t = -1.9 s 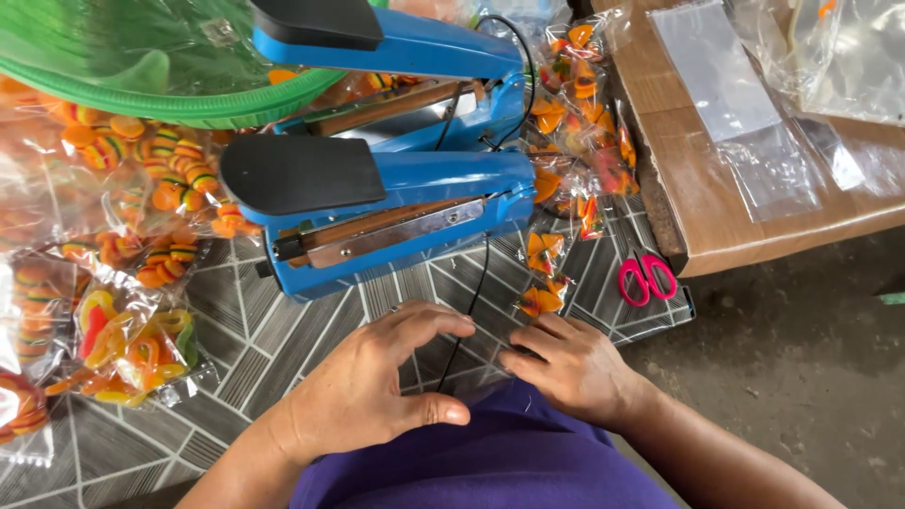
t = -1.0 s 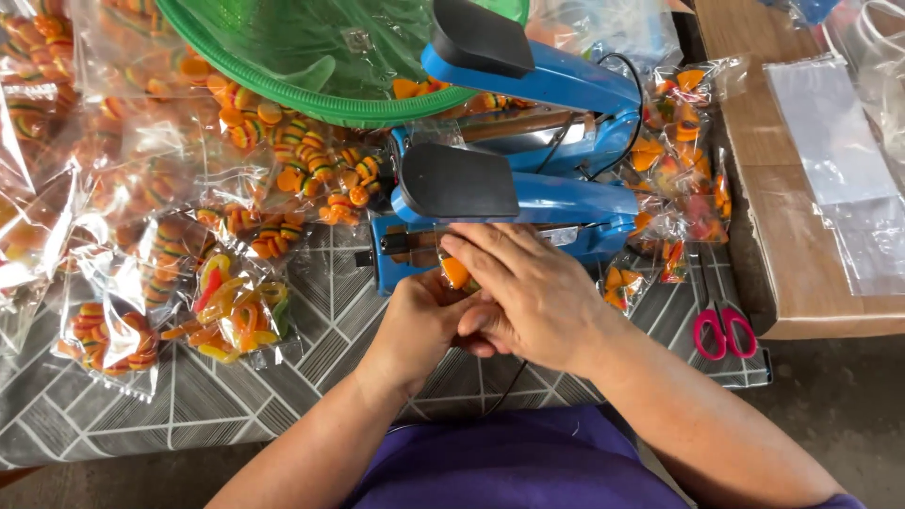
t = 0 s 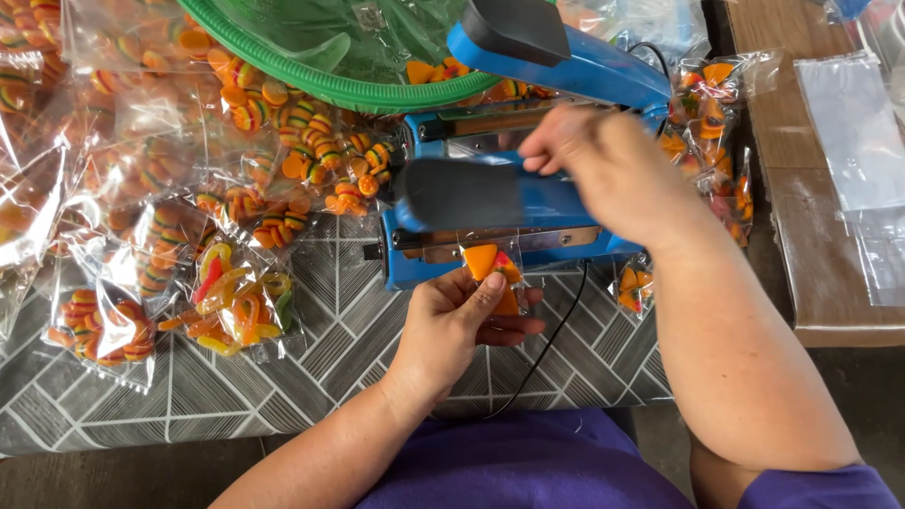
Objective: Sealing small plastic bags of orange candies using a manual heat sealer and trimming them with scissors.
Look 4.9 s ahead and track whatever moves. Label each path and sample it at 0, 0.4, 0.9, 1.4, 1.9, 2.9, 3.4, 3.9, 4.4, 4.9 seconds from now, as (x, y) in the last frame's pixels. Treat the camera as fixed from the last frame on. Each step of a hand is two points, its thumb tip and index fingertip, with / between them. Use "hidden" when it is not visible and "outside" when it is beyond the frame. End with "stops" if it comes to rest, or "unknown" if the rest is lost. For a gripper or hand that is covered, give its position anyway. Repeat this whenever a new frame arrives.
blue heat sealer lever with black grip: (520, 198) (539, 193) (532, 199) (500, 218) (504, 220) (504, 219) (521, 214) (545, 197) stops
left hand: (502, 275)/(518, 280) (506, 273)/(521, 279) (508, 274)/(525, 279) (510, 272)/(527, 275) (522, 289)/(528, 290) (520, 284)/(527, 287) (525, 289)/(523, 291) (528, 296)/(519, 288) (522, 288)/(523, 294) (527, 280)/(527, 272)
right hand: (557, 109)/(528, 164) (572, 107)/(511, 177) (535, 107)/(487, 167) (483, 138)/(519, 183) (485, 138)/(521, 174) (484, 137)/(524, 177) (534, 113)/(542, 166) (551, 285)/(531, 219) (519, 290)/(475, 226) (576, 266)/(551, 237)

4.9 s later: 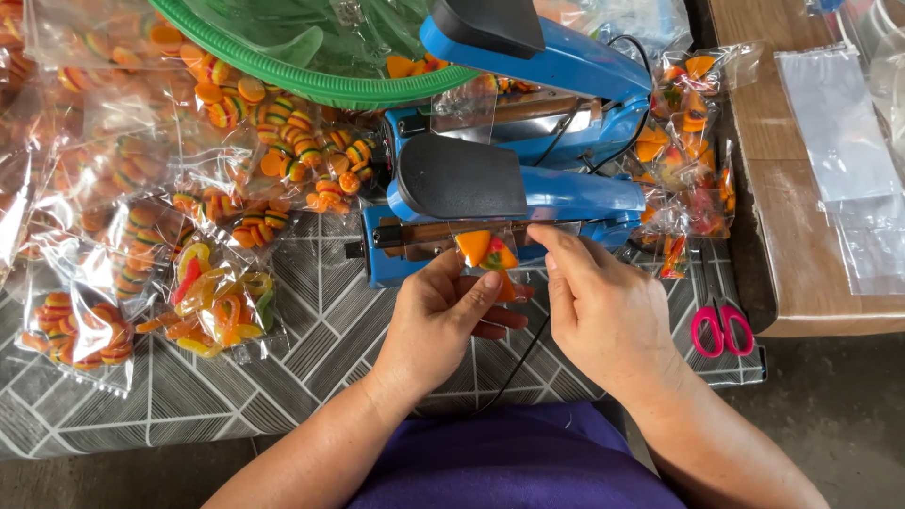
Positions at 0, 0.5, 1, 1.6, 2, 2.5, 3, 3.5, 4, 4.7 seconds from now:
small clear plastic bag with orange candies: (485, 256) (485, 260) (483, 266) (494, 274) (492, 284) (488, 288) stops
blue heat sealer lever with black grip: (518, 188) (518, 188) (518, 188) (518, 188) (518, 188) (518, 188) (518, 188) (483, 214) stops
left hand: (504, 272)/(507, 265) (502, 275)/(506, 267) (426, 233)/(427, 230) (463, 250)/(494, 262) (487, 281)/(507, 229) (481, 306)/(487, 261) stops
right hand: (555, 258)/(529, 229) (530, 253)/(514, 240) (501, 273)/(490, 289) (488, 282)/(484, 297) (498, 309)/(486, 317) (512, 308)/(513, 253) (595, 138)/(561, 150) (487, 155)/(497, 179) (494, 154)/(503, 182) (496, 156)/(512, 190)

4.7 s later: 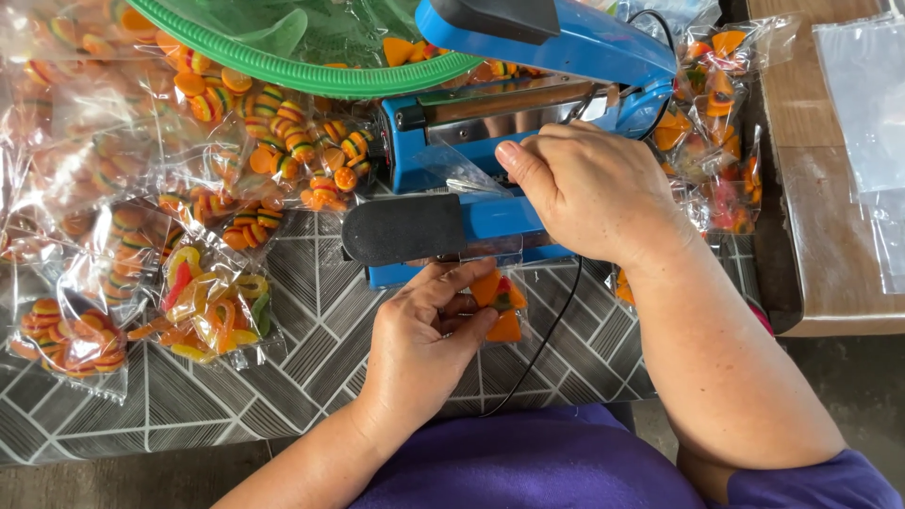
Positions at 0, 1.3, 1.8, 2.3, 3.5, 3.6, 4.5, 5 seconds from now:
small clear plastic bag with orange candies: (496, 294) (500, 301) (503, 302) (501, 295) (502, 290) (504, 291) (503, 306) (535, 353)
blue heat sealer lever with black grip: (489, 219) (525, 196) stops
left hand: (493, 313)/(496, 268) (493, 316)/(487, 303) (498, 317)/(496, 295) (491, 308)/(498, 245) (461, 194)/(454, 190) (471, 259)/(476, 258) (512, 414)/(535, 373) (539, 326)/(583, 307)
right hand: (508, 152)/(524, 186) (550, 291)/(496, 230) (586, 264)/(547, 231) (554, 284)/(536, 273) (515, 290)/(495, 286) (513, 291)/(495, 291) (504, 348)/(491, 324) (560, 312)/(561, 327)

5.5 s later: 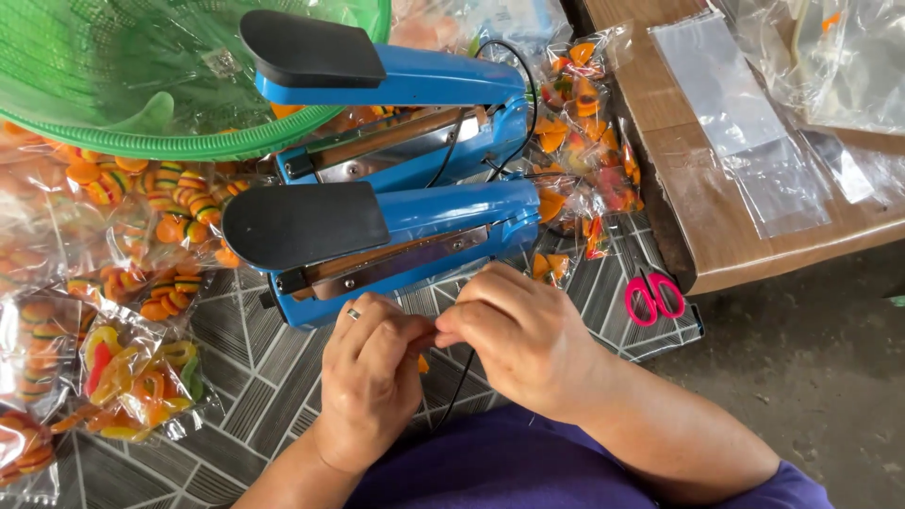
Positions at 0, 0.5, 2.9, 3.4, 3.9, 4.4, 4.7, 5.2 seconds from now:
small clear plastic bag with orange candies: (427, 348) (409, 356) hidden hidden hidden (424, 331) (433, 331) (439, 322)
bunch of orange triangular gummy candies: hidden hidden (330, 84) (332, 87) outside (472, 295) (486, 290) (478, 269)
left hand: (414, 317)/(424, 337) (443, 329)/(435, 335) unknown
right hand: (446, 307)/(451, 330) (438, 326)/(437, 328) (337, 105)/(322, 113) (346, 108)/(332, 108) outside (481, 292)/(467, 294) (490, 294)/(492, 292) (493, 255)/(475, 272)

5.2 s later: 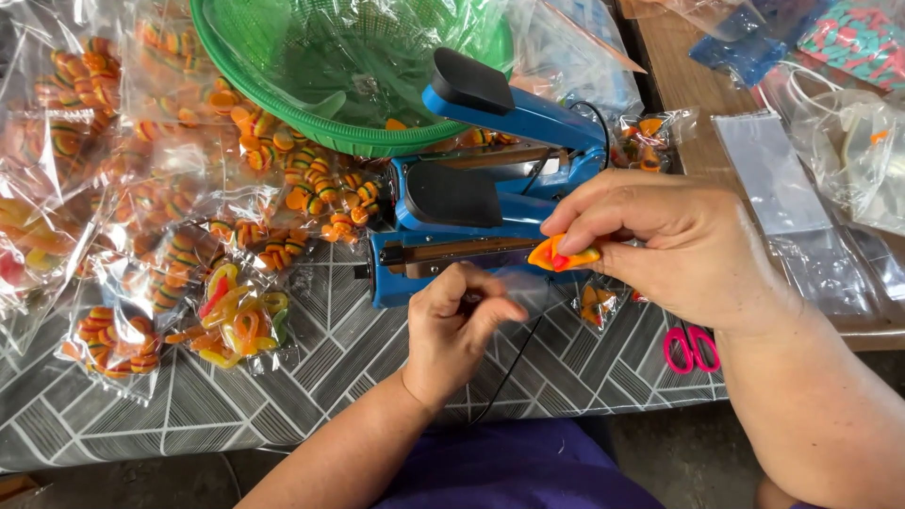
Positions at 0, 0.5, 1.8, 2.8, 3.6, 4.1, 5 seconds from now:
small clear plastic bag with orange candies: (509, 304) (495, 302) (468, 338) (468, 334) (474, 325) (479, 319) (483, 311)
bunch of orange triangular gummy candies: (563, 254) (553, 255) (502, 282) (491, 277) (491, 281) (490, 268) (490, 282)
left hand: (522, 310)/(501, 301) (488, 279)/(473, 314) (517, 319)/(504, 286) (499, 293)/(494, 271) (507, 300)/(499, 242) (502, 292)/(492, 239) (499, 288)/(486, 285)
right hand: (574, 248)/(563, 253) (562, 246)/(556, 252) (527, 261)/(493, 278) (562, 261)/(483, 266) (500, 267)/(495, 274) (513, 282)/(492, 258) (520, 294)/(500, 264)

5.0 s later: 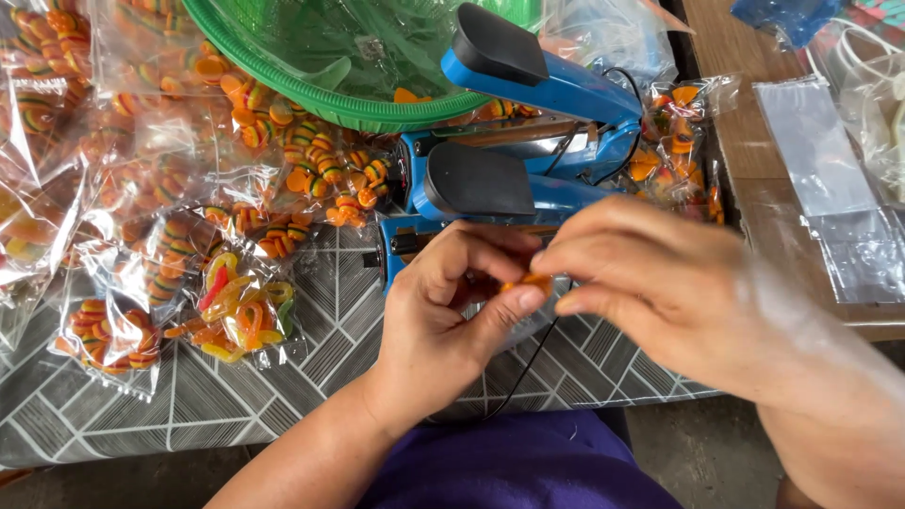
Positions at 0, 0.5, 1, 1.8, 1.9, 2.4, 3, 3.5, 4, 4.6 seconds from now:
small clear plastic bag with orange candies: (520, 320) (535, 314) (565, 327) (527, 325) (531, 323) (490, 300) (494, 310) stops
blue heat sealer lever with black grip: (526, 192) (526, 192) (526, 192) (526, 192) (526, 192) (526, 192) (526, 192) (495, 217) (491, 223) (495, 225)
bunch of orange triangular gummy candies: (527, 286) (540, 303) (573, 330) (538, 329) (540, 336) (479, 282) (486, 277) stops
left hand: (540, 294)/(523, 289) (574, 360)/(533, 243) (576, 389)/(578, 301) (529, 318)/(519, 315) (521, 326)/(508, 323) (496, 296)/(494, 292) (498, 310)/(499, 296) (504, 307)/(496, 293) (509, 310)/(498, 299) (501, 301)/(506, 299)
right hand: (562, 300)/(540, 265) (574, 282)/(563, 299) (610, 288)/(609, 302) (563, 290)/(577, 290) (553, 289)/(568, 290) (470, 332)/(462, 263) (567, 165)/(548, 159) (473, 154)/(499, 220) (467, 160)/(486, 211) (469, 166)/(485, 179)

